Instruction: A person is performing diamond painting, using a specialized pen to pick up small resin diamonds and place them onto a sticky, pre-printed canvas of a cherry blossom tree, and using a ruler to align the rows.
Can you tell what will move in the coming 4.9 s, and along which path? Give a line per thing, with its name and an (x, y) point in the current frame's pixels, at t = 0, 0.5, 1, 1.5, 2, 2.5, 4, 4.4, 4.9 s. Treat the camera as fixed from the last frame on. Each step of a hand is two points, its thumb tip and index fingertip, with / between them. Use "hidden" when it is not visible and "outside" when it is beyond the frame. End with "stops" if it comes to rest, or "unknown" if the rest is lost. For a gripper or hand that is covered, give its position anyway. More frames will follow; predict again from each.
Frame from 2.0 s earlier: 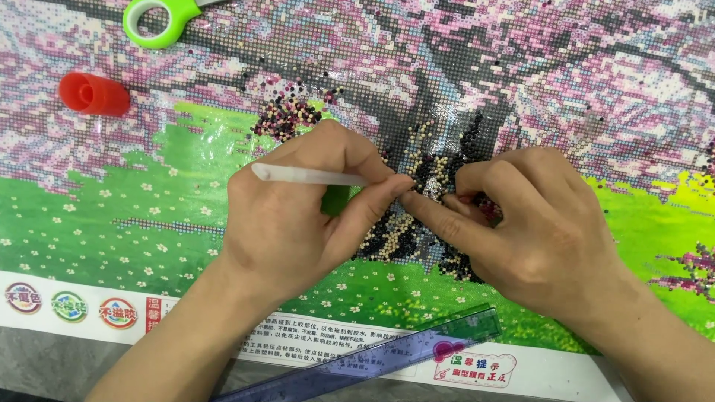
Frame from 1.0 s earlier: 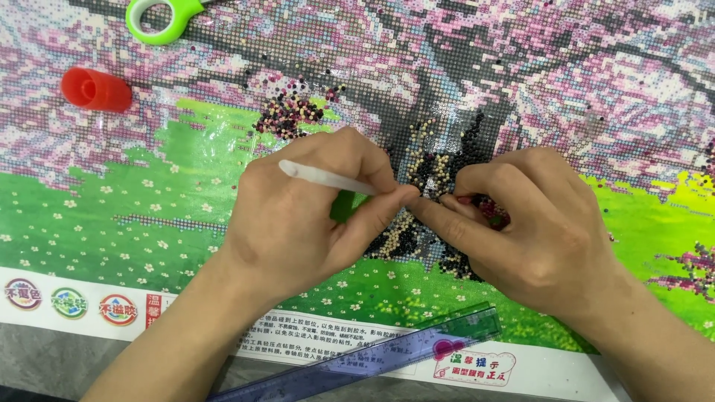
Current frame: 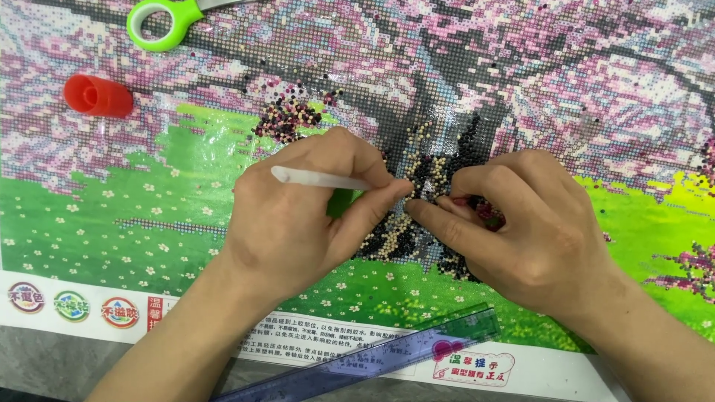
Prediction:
translucent white diamond painting pen: (330, 180) (324, 176) (324, 174) (325, 168) (325, 166) (303, 154) (296, 151) (298, 152) (304, 153)
left hand: (405, 184)/(374, 177) (402, 183)/(374, 173) (404, 180)/(375, 177) (403, 178)/(373, 174) (405, 177)/(370, 175) (393, 166)/(359, 165) (383, 165)/(353, 167) (384, 166)/(354, 168) (388, 168)/(356, 165)
right hand: (439, 195)/(413, 203) (433, 198)/(413, 203) (432, 198)/(412, 202) (435, 196)/(413, 203) (427, 200)/(414, 202) (456, 188)/(420, 190) (458, 183)/(400, 197) (452, 185)/(399, 196) (467, 177)/(399, 189)

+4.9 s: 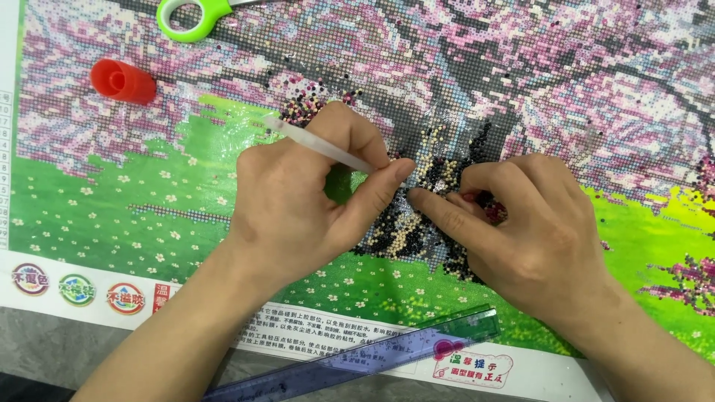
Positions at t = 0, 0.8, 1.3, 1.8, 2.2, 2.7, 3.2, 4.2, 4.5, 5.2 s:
translucent white diamond painting pen: (326, 147) (329, 144) (333, 144) (334, 145) (334, 145) (334, 146) (334, 148) (349, 154) (348, 154) (279, 108)
left hand: (406, 165)/(375, 161) (403, 162)/(374, 163) (404, 163)/(376, 164) (404, 163)/(376, 164) (403, 164)/(375, 165) (403, 163)/(375, 164) (402, 164)/(377, 167) (411, 176)/(384, 177) (411, 175)/(384, 176) (372, 136)/(347, 140)
right hand: (477, 181)/(412, 189) (477, 175)/(416, 182) (478, 173)/(412, 182) (478, 172)/(413, 184) (472, 176)/(412, 186) (481, 174)/(411, 185) (501, 175)/(424, 179) (465, 177)/(410, 188) (468, 178)/(415, 189) (483, 175)/(429, 182)

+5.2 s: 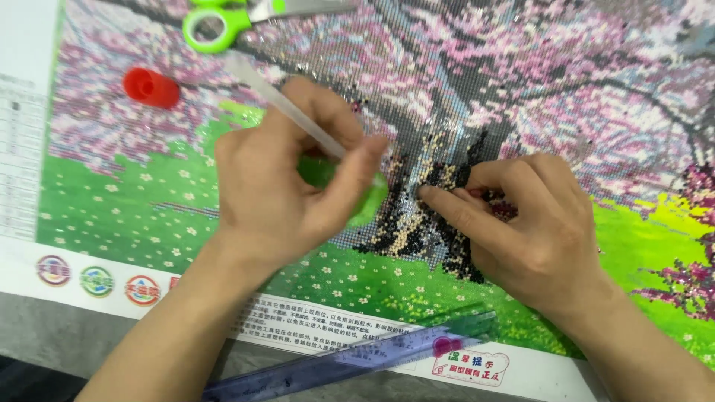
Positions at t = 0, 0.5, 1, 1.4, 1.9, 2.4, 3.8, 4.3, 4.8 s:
translucent white diamond painting pen: (293, 112) (287, 119) (282, 127) (278, 133) stops
transparent blue ruler: (349, 360) (349, 360) (349, 360) (391, 304) (393, 316) (496, 380) (424, 309) (419, 306) (421, 304)
left hand: (377, 138)/(353, 141) (322, 139)/(273, 74) (367, 142)/(342, 96) (387, 295)/(339, 286) (425, 307)/(361, 308) (449, 335)/(431, 310) (455, 128)/(425, 108) (441, 112)/(425, 110) (447, 140)/(439, 136)
right hand: (480, 177)/(429, 183) (576, 171)/(592, 166) outside outside (638, 111)/(634, 81) (581, 354)/(523, 285) (539, 275)/(531, 253) (534, 273)/(526, 250) (533, 274)/(520, 248)

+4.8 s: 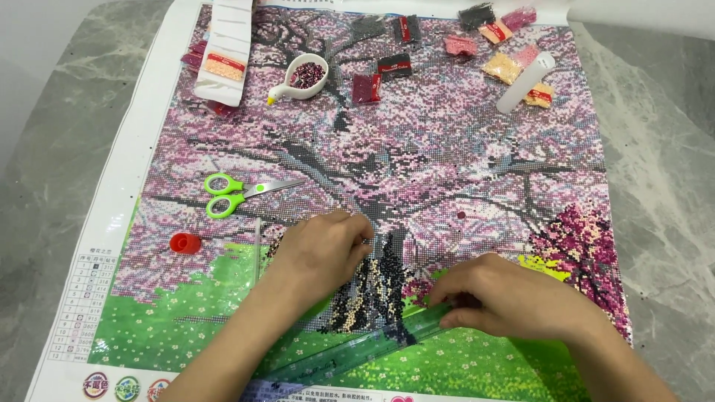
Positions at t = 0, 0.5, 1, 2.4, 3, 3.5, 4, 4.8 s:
transparent blue ruler: (352, 354) (352, 355) (352, 355) (351, 354) (351, 352) (351, 350) (355, 320) (368, 288)
left hand: (368, 248)/(364, 247) (360, 263)/(351, 267) (358, 289)/(356, 260) (363, 286)/(357, 262) (379, 283)/(375, 244) (388, 288)/(384, 260) (320, 196)/(310, 200) (305, 277)/(327, 244)
right hand: (438, 328)/(430, 313) (438, 332)/(432, 314) (437, 333)/(431, 318) (435, 329)/(430, 315) (437, 330)/(428, 314) (436, 329)/(428, 312) (439, 303)/(439, 296) (394, 357)/(384, 302)

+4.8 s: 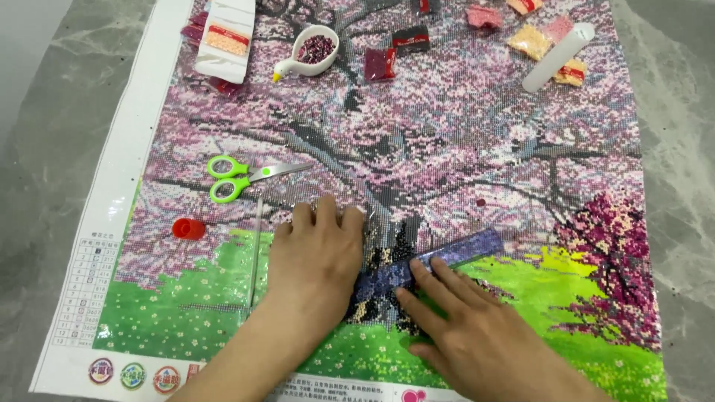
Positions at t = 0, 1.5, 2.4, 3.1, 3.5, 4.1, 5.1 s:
transparent blue ruler: (385, 279) (367, 265) (371, 259) (369, 296) (367, 320) (364, 282) (373, 277)
left hand: (318, 265)/(342, 231) (397, 228)/(401, 202) (345, 244)/(356, 221) (385, 275)/(390, 252) (382, 294)/(390, 267) (375, 249)/(385, 230) (396, 245)/(410, 225)
right hand: (409, 351)/(401, 294) (389, 334)/(396, 264) (386, 334)/(393, 256) (386, 385)/(398, 296) (391, 378)/(396, 322) (388, 362)/(394, 281) (377, 350)/(404, 274)

